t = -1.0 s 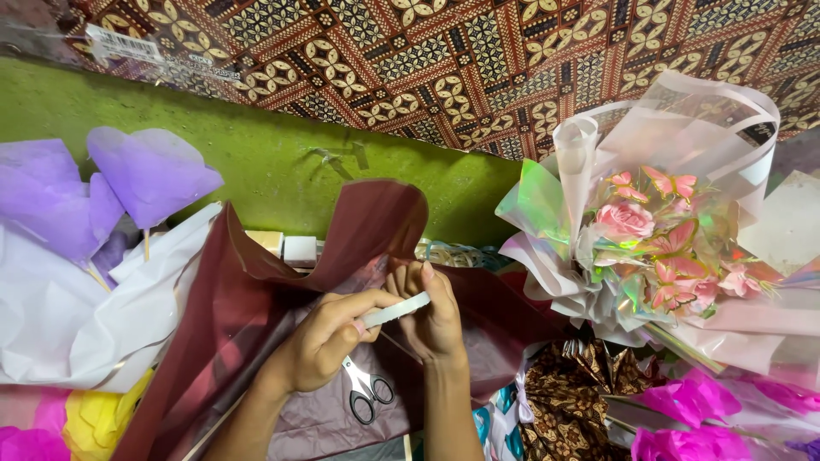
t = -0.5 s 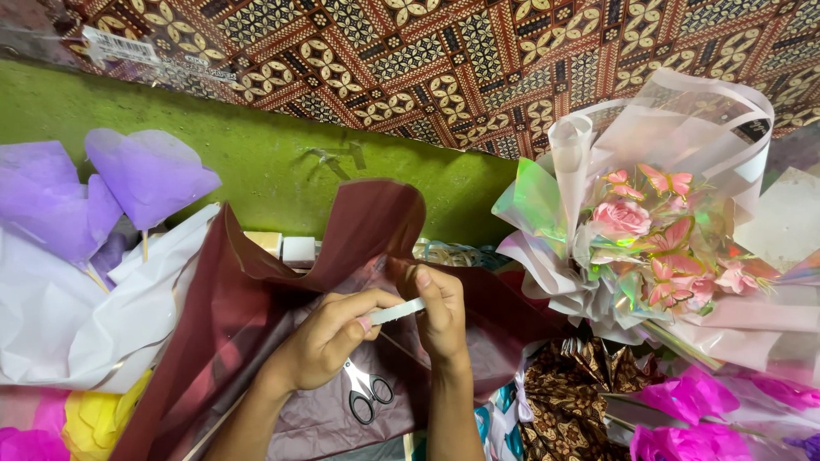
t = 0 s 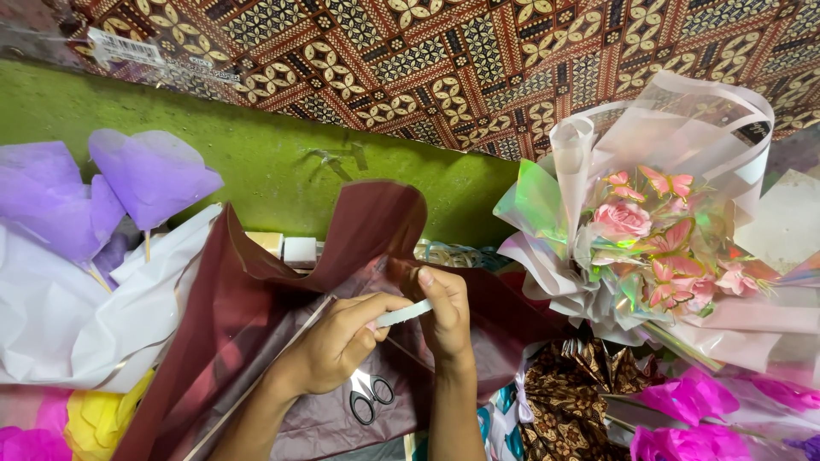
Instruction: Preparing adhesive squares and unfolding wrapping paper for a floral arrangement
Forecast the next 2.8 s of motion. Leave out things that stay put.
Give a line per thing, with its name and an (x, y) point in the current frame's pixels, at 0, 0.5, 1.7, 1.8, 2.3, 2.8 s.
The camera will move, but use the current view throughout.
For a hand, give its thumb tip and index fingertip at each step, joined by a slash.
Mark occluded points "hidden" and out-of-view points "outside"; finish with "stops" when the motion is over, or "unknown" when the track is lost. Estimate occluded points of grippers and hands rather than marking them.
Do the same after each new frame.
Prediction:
roll of white tape: (402, 314) (400, 313) (404, 281) (404, 282) (425, 302) (419, 318)
left hand: (383, 328)/(412, 309) (380, 325)/(408, 309) (364, 276)/(362, 277) (363, 277)/(360, 279) (355, 284)/(355, 287) (349, 286)/(352, 295)
right hand: (422, 271)/(436, 304) (418, 273)/(439, 305) (396, 319)/(420, 312) (392, 319)/(419, 313) (450, 328)/(453, 326) (480, 346)/(449, 336)

